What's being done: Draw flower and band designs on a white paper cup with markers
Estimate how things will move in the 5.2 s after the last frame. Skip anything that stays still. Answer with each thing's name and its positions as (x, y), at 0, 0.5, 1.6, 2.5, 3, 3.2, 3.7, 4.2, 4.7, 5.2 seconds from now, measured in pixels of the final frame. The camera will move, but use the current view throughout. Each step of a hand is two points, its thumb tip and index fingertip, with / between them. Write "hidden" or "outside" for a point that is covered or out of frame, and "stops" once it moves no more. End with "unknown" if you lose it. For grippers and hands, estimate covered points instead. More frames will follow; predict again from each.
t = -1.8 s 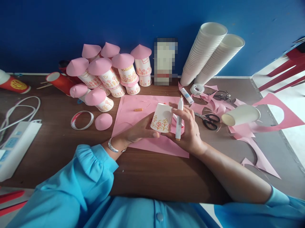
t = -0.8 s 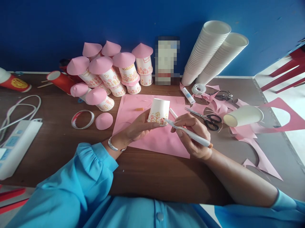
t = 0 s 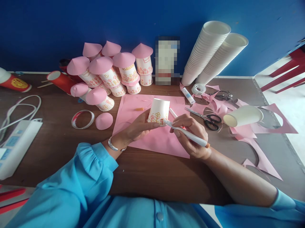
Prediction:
white marker with orange end: (187, 134) (188, 132) (180, 119) (179, 145) (178, 144) (178, 143) (178, 142) (181, 143) (187, 132) (189, 135)
left hand: (164, 125)/(165, 116) (164, 125)/(166, 115) (165, 134)/(164, 111) (169, 130)/(162, 109) (168, 130)/(161, 111) (169, 130)/(161, 111) (170, 130)/(163, 111) (170, 130)/(165, 108) (164, 124)/(162, 108) (161, 123)/(166, 111)
right hand: (175, 131)/(173, 129) (177, 128)/(175, 126) (161, 133)/(171, 110) (168, 138)/(165, 136) (168, 137)/(164, 134) (168, 136)/(164, 134) (169, 135)/(163, 131) (171, 135)/(167, 134) (176, 129)/(175, 121) (177, 130)/(174, 127)

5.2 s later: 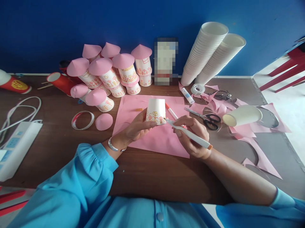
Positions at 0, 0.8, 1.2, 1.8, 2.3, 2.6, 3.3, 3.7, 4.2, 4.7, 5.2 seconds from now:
white paper cup with flower drawings: (156, 111) (157, 113) (157, 113) (156, 111) (160, 119) (163, 115) (157, 113) stops
white marker with orange end: (188, 134) (186, 136) (186, 135) (192, 128) (178, 118) (179, 117) (189, 136) (186, 137) (185, 137) (184, 136) (189, 131)
left hand: (160, 123)/(165, 111) (160, 126)/(164, 114) (160, 126)/(164, 116) (157, 124)/(162, 112) (156, 130)/(166, 113) (166, 139)/(165, 108) (163, 127)/(167, 115) (164, 127)/(168, 115) (165, 127)/(166, 115) (164, 127)/(166, 116) (161, 126)/(164, 116)
right hand: (177, 130)/(173, 127) (175, 131)/(170, 129) (174, 131)/(171, 128) (181, 127)/(176, 120) (160, 136)/(170, 109) (162, 129)/(172, 107) (178, 134)/(173, 122) (174, 133)/(170, 131) (173, 133)/(169, 132) (172, 132)/(168, 129) (179, 132)/(174, 124)

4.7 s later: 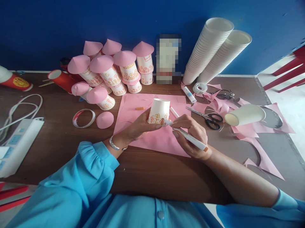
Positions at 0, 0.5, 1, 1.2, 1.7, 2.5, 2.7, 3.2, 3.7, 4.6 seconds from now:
white marker with orange end: (186, 136) (191, 131) (182, 116) (182, 117) (192, 123) (193, 123) (190, 119) (184, 118) (181, 120) (178, 120)
left hand: (166, 126)/(168, 115) (163, 125)/(166, 115) (159, 127)/(169, 119) (163, 134)/(169, 115) (164, 128)/(166, 111) (160, 122)/(165, 112) (157, 119)/(165, 111) (157, 123)/(168, 110) (162, 131)/(167, 112) (168, 137)/(168, 120)
right hand: (174, 131)/(170, 128) (181, 131)/(176, 123) (163, 132)/(178, 105) (162, 132)/(174, 108) (180, 129)/(183, 109) (184, 124)/(178, 113) (176, 121)/(178, 110) (168, 124)/(175, 110) (167, 127)/(171, 110) (165, 129)/(169, 111)

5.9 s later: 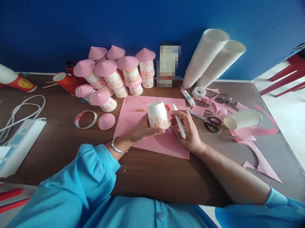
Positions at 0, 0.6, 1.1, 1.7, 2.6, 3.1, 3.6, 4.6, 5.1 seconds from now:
white marker with orange end: (179, 121) (188, 125) (193, 123) (194, 123) (192, 121) (189, 121) (187, 121) (185, 122) (188, 123)
left hand: (166, 131)/(164, 120) (165, 131)/(166, 117) (166, 131)/(168, 113) (166, 132)/(167, 114) (161, 128)/(163, 119) (158, 123)/(166, 114) (158, 118)/(166, 113) (159, 118)/(168, 113) (163, 129)/(165, 114)
right hand: (171, 126)/(170, 113) (179, 124)/(177, 121) (181, 117)/(180, 114) (185, 116)/(178, 115) (179, 117)/(178, 113) (169, 128)/(176, 111) (167, 134)/(176, 110) (166, 133)/(173, 113) (175, 127)/(175, 112)

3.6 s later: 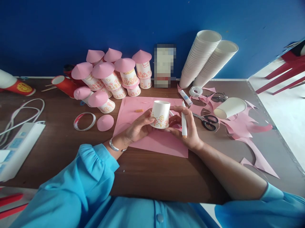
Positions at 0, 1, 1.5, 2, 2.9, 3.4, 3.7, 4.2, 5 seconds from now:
white paper cup with flower drawings: (160, 115) (159, 116) (156, 113) (152, 110) (153, 115) (152, 115) (152, 113) (155, 117) (154, 114)
white marker with orange end: (184, 120) (181, 121) (185, 121) (185, 121) (181, 123) (182, 123) (182, 123) (191, 120) (187, 114)
left hand: (155, 118)/(163, 112) (156, 118)/(165, 113) (160, 128)/(162, 113) (154, 121)/(159, 112) (150, 118)/(159, 111) (146, 110)/(159, 111) (144, 115)/(160, 111) (161, 128)/(162, 117) (163, 123)/(162, 108)
right hand: (165, 133)/(173, 109) (163, 132)/(170, 112) (172, 126)/(172, 111) (175, 122)/(171, 111) (166, 127)/(169, 114) (171, 124)/(168, 113) (173, 124)/(168, 111) (181, 115)/(176, 110) (170, 108)/(172, 107)

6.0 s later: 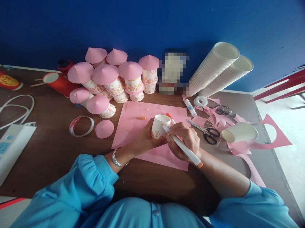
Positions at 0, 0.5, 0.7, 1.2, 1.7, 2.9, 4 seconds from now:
white marker with orange end: (183, 146) (180, 146) (182, 146) (188, 141) (190, 138) (193, 139) (177, 155)
left hand: (171, 138)/(168, 120) (169, 139)/(168, 121) (169, 139)/(166, 120) (169, 137)/(166, 121) (168, 137)/(166, 122) (165, 138)/(168, 127) (167, 141)/(163, 123)
right hand: (168, 135)/(167, 135) (166, 134)/(165, 135) (168, 133)/(167, 134) (171, 129)/(172, 130) (173, 127)/(175, 128) (174, 129)/(176, 130) (165, 140)/(162, 142)

